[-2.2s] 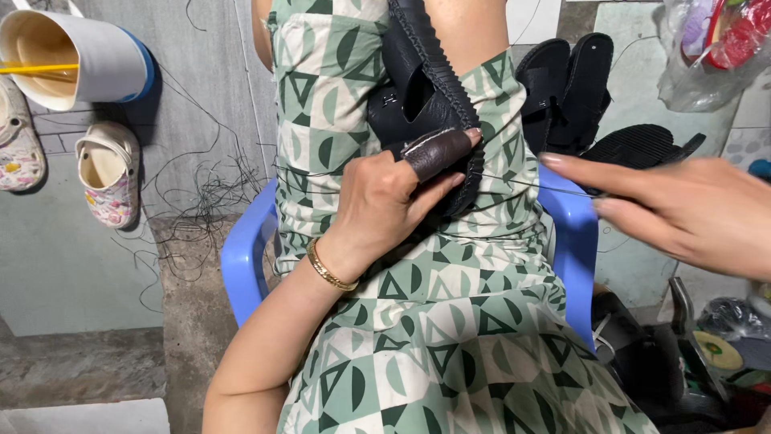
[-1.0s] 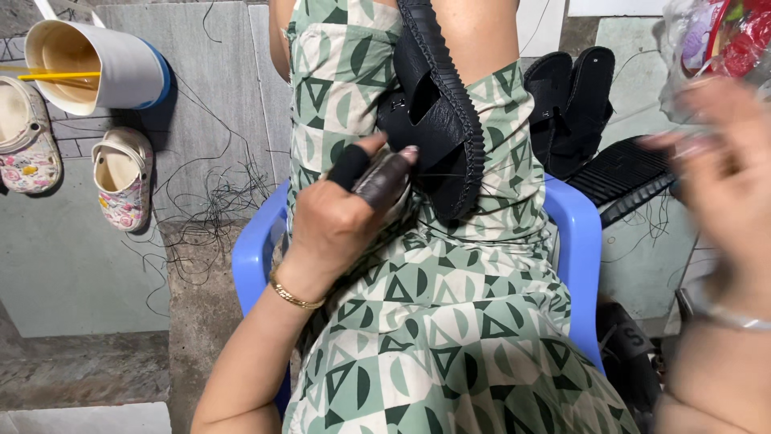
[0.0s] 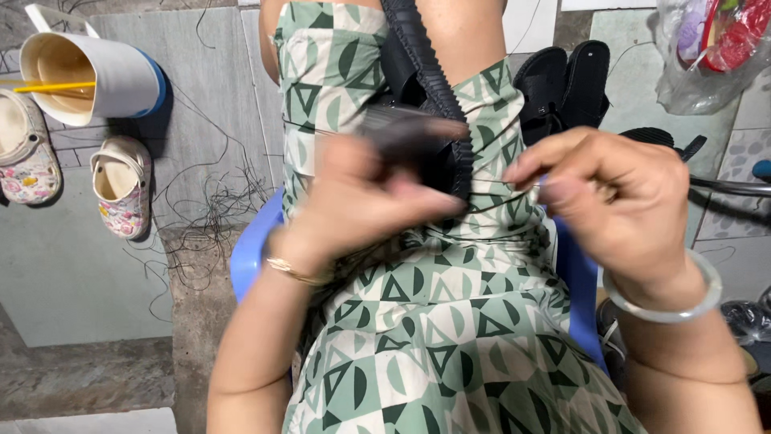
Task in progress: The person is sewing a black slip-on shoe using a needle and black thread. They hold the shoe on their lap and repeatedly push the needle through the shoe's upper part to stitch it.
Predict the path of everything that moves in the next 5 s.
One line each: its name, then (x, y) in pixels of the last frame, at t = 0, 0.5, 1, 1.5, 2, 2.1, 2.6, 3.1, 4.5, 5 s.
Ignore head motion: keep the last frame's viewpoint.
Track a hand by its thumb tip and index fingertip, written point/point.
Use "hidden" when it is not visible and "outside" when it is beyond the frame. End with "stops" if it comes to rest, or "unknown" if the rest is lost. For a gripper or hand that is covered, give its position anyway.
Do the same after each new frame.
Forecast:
black slip-on sandal: (428, 96) (424, 117) (421, 117) (420, 116) (419, 115) (419, 115) (425, 115) (432, 111) stops
sewing needle with wooden handle: (542, 188) (526, 187) (524, 178) (516, 184) (473, 175) (471, 178) (480, 177) (519, 179) (623, 179) (599, 235)
black sewing thread: (494, 199) (343, 173) (341, 175) (341, 175) (341, 182) (352, 182) (430, 180) (440, 196) (522, 168) (438, 171)
left hand: (458, 203)/(458, 135) (187, 173)/(167, 166) (463, 216)/(419, 230) (459, 207)/(425, 223) (465, 248)/(421, 251) (439, 239)/(429, 229) (421, 192)/(399, 194) (453, 219)/(451, 151) (466, 172)/(466, 130) (359, 155)/(392, 120)
right hand: (544, 181)/(553, 200) (534, 190)/(482, 159) (550, 181)/(476, 163) (519, 180)/(468, 149) (490, 176)/(455, 155) (471, 191)/(466, 147) (474, 184)/(470, 142) (537, 188)/(479, 142) (639, 190)/(584, 163) (603, 225)/(577, 241)

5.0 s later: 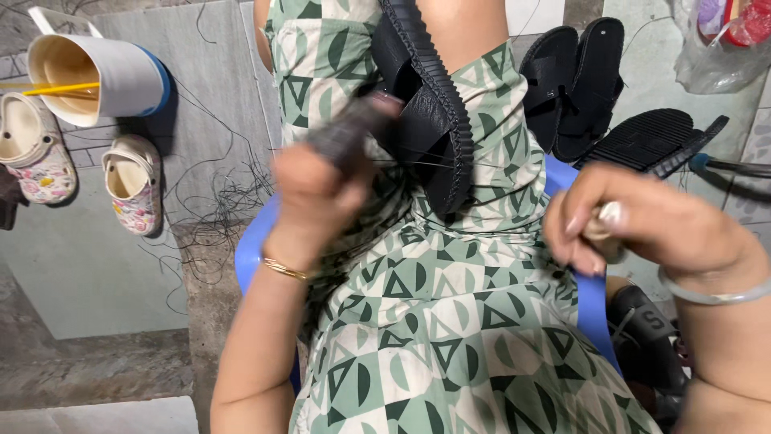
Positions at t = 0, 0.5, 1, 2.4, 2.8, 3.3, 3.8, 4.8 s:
black slip-on sandal: (429, 108) (429, 108) (429, 108) (413, 107) (418, 107) (415, 105) (418, 104) (424, 107)
sewing needle with wooden handle: (599, 229) (522, 212) hidden (474, 197) (517, 187) (521, 172) (504, 173) (474, 170)
black sewing thread: (434, 164) (482, 186) (503, 160) (385, 180) (352, 180) (352, 180) (352, 180) (424, 173)
left hand: (354, 150)/(385, 113) (442, 197)/(448, 164) (379, 186)/(371, 176) (143, 213)/(105, 199) (470, 219)/(412, 233) (462, 204)/(421, 216) (462, 205)/(426, 221) (378, 177)/(391, 160)
right hand: (602, 218)/(575, 235) (510, 194)/(471, 170) (743, 44)/(739, 21) (443, 198)/(462, 190) (526, 193)/(489, 152) (566, 197)/(479, 156) (508, 197)/(475, 130) (483, 186)/(464, 138)

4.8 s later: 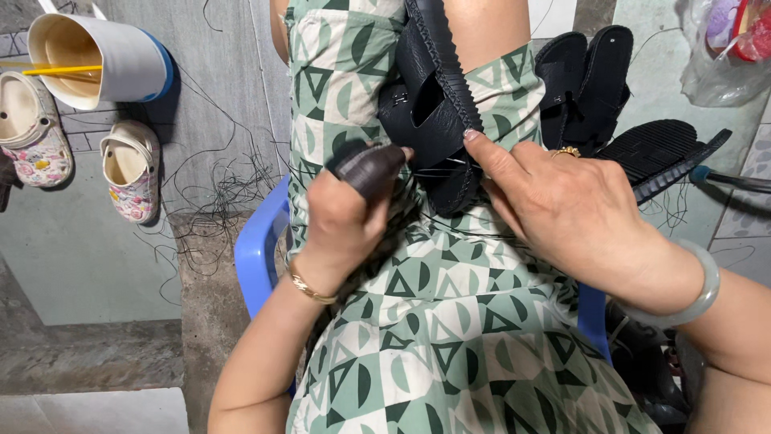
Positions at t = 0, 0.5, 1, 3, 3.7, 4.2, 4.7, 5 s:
sewing needle with wooden handle: (484, 169) (486, 170) (559, 161) hidden (588, 144) (562, 154) (542, 163) (527, 168)
black sewing thread: (431, 170) (445, 168) hidden (423, 172) (391, 162) (403, 170) (362, 167) (353, 164)
left hand: (386, 172)/(401, 154) (445, 194)/(425, 135) (462, 200)/(443, 165) (390, 180)/(377, 163) (195, 73)/(222, 107) (337, 176)/(336, 130) (440, 225)/(407, 219) (474, 197)/(440, 212)
right hand: (492, 185)/(475, 135) (481, 169)/(476, 134) (555, 198)/(494, 136) unknown

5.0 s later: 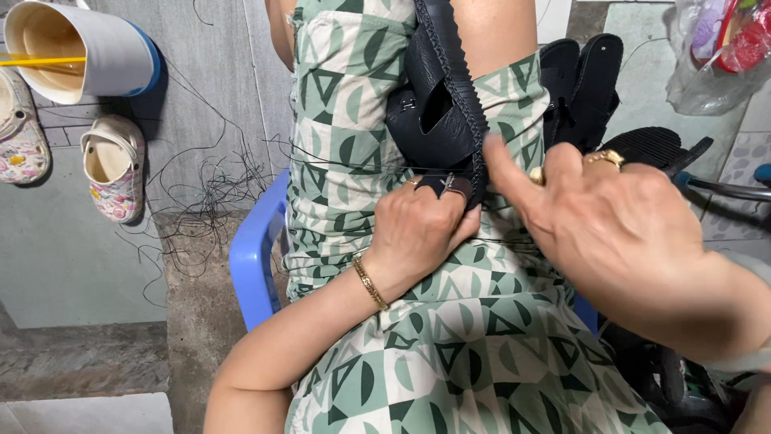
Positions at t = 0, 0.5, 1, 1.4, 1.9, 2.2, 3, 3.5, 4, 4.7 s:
black slip-on sandal: (442, 104) (442, 100) (450, 106) (450, 109) (458, 107) (452, 102) (453, 102) (460, 104) stops
sewing needle with wooden handle: (535, 176) (494, 174) (492, 167) (491, 166) (577, 166) (680, 190) (564, 186) (570, 207) (598, 182) (638, 148)
black sewing thread: (355, 166) (355, 166) (418, 179) (336, 177) (453, 175) (534, 175) (504, 177) (502, 196) (519, 166) (401, 170)
left hand: (478, 203)/(443, 217) (483, 211)/(444, 216) (456, 265)/(462, 255) (444, 196)/(424, 147) (465, 201)/(462, 138) (471, 169)/(471, 135) (443, 197)/(434, 166) (487, 241)/(487, 204) (397, 190)/(385, 168) (163, 104)/(193, 124)
right hand: (586, 185)/(492, 141) (501, 177)/(474, 131) (517, 171)/(492, 134) (505, 164)/(503, 138) (578, 178)/(500, 138) (676, 215)/(642, 159) (530, 191)/(522, 196) (571, 185)/(512, 176) unknown

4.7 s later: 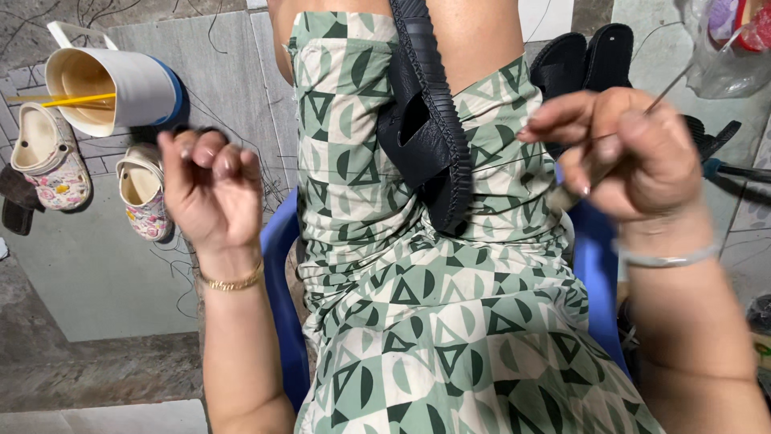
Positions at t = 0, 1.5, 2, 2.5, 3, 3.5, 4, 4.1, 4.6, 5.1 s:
sewing needle with wooden handle: (608, 151) (516, 171) (482, 166) (475, 173) (466, 174) (457, 175) (448, 177) (449, 175) (554, 163) (668, 185)
black sewing thread: (385, 184) (347, 184) (347, 184) (439, 182) (436, 191) (435, 187) (434, 184) (433, 184) (472, 183) (514, 183)
left hand: (168, 141)/(194, 157) (474, 216)/(425, 227) (468, 211)/(430, 224) (429, 216)/(415, 198) (429, 252)/(430, 244) (437, 225)/(425, 217) (426, 202)/(406, 172) (433, 202)/(408, 161) (449, 214)/(430, 169) (450, 175)/(454, 148)
right hand: (588, 137)/(594, 161) (574, 178)/(479, 154) (510, 158)/(492, 171) (502, 157)/(497, 161) (477, 160)/(463, 141) (489, 154)/(465, 144) (462, 158)/(480, 135) (465, 168)/(477, 138) (561, 185)/(485, 142) (642, 206)/(588, 169)

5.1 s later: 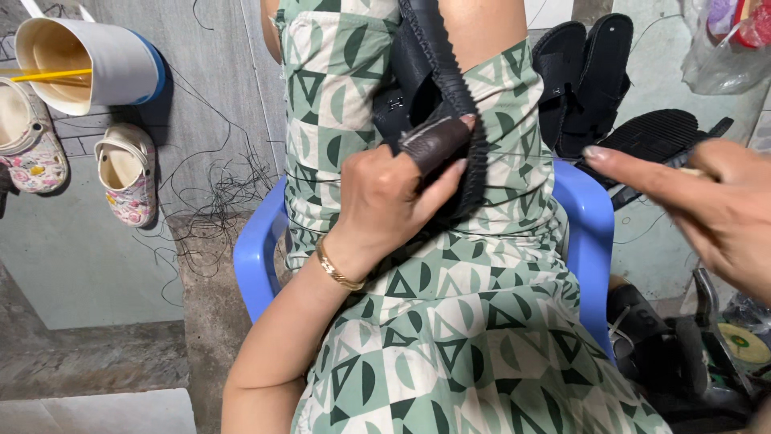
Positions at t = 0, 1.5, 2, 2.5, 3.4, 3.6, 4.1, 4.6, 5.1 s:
sewing needle with wooden handle: (681, 174) hidden (638, 122) (624, 110) (549, 174) (535, 158) (556, 139) (533, 147) (495, 153)
black sewing thread: (518, 169) (501, 145) (410, 165) (418, 162) (432, 157) (412, 156) (368, 162) (368, 162) (361, 167)
left hand: (453, 158)/(458, 128) (300, 174)/(317, 178) (226, 86)/(239, 87) (84, 160)/(90, 149) (485, 221)/(443, 198) (489, 215)/(454, 171) (481, 203)/(452, 166) (477, 199)/(446, 197) (457, 193)/(435, 178)
right hand: (651, 195)/(597, 155) (519, 144)/(521, 133) (601, 106)/(582, 148) (645, 139)/(635, 110) (566, 178)/(525, 138) (547, 163)/(501, 129) (552, 160)/(496, 122) (591, 162)/(495, 126) (491, 160)/(525, 141)

